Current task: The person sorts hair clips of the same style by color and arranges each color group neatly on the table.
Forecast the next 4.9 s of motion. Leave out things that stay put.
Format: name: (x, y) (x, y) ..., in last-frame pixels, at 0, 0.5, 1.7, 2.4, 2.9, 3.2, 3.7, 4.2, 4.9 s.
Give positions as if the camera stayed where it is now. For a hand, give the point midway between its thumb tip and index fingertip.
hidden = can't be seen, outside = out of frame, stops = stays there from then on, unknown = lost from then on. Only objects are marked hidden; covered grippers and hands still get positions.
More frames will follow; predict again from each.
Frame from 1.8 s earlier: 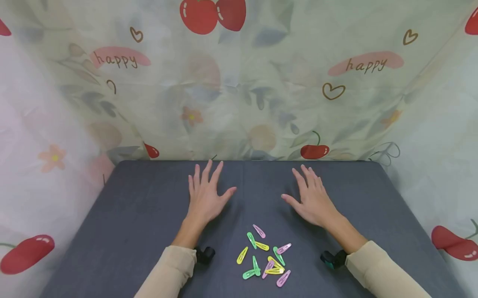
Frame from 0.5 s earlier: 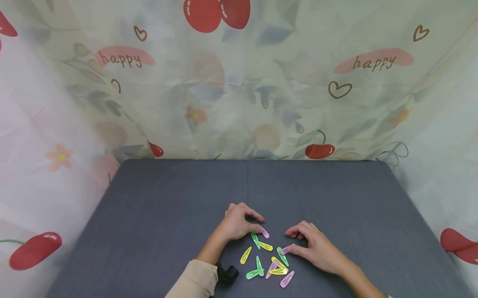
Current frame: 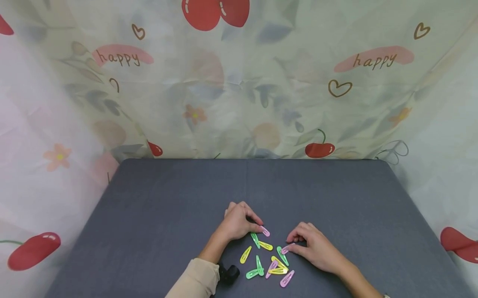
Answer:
pink hair clip: (287, 248) (286, 247) (305, 199) (318, 181) (318, 179) stops
right hand: (285, 242) (287, 242) (302, 195) (314, 178) (315, 174) (316, 174) (313, 178) stops

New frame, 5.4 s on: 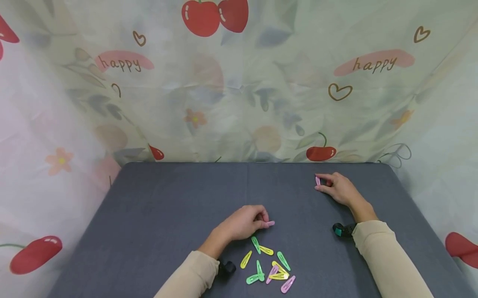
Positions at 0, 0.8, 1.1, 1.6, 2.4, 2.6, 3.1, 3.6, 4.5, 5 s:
pink hair clip: (270, 223) (271, 202) (269, 193) (277, 186) (297, 183) (303, 181) (308, 182) stops
left hand: (268, 222) (273, 198) (275, 189) (280, 181) (297, 176) (301, 174) (307, 175) (306, 176) (308, 174) (301, 176)

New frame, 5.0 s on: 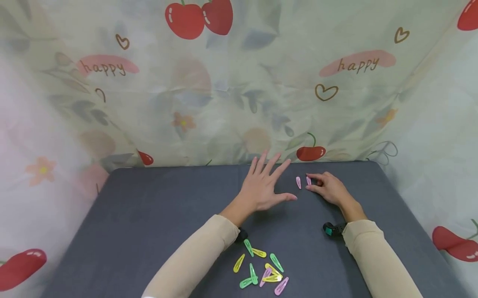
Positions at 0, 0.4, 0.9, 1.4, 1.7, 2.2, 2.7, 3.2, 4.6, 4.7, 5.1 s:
pink hair clip: (266, 276) (266, 276) (266, 276) (266, 276) (266, 276) (266, 276) (263, 278) (264, 283) (264, 224) (263, 220) (266, 213)
left hand: (291, 176) (284, 192) (279, 219) (270, 245) (268, 262) (266, 269) (263, 272) (266, 271) (267, 213) (266, 210) (268, 203)

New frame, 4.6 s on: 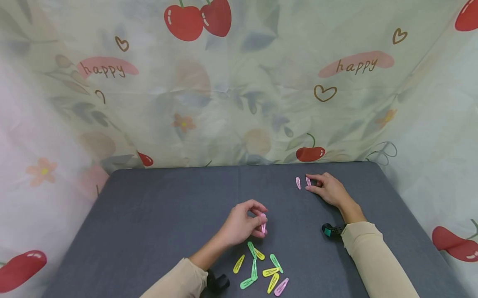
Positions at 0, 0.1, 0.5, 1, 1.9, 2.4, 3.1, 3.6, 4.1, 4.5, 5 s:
pink hair clip: (264, 225) (263, 221) (265, 214) (270, 201) (280, 183) (288, 182) stops
left hand: (266, 214) (266, 211) (268, 203) (272, 195) (280, 178) (289, 178) (289, 177) (290, 177) (289, 174) stops

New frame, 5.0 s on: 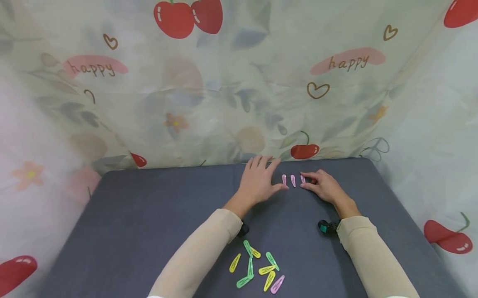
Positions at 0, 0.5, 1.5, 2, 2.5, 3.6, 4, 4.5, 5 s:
pink hair clip: (277, 285) (277, 285) (277, 285) (277, 285) (277, 285) (277, 285) (283, 271) (277, 232) (265, 204)
left hand: (282, 172) (278, 183) (281, 224) (283, 245) (284, 261) (279, 278) (282, 263) (274, 229) (266, 202)

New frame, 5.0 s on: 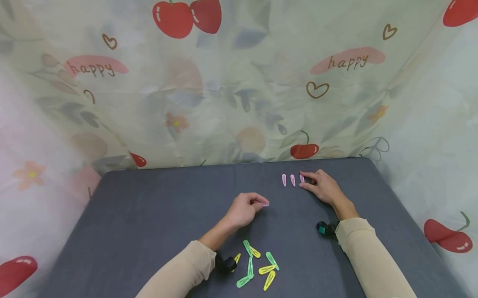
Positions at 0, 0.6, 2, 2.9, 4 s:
pink hair clip: (264, 204) (268, 187) (275, 178) stops
left hand: (265, 201) (268, 184) (274, 174) (274, 175) (268, 164)

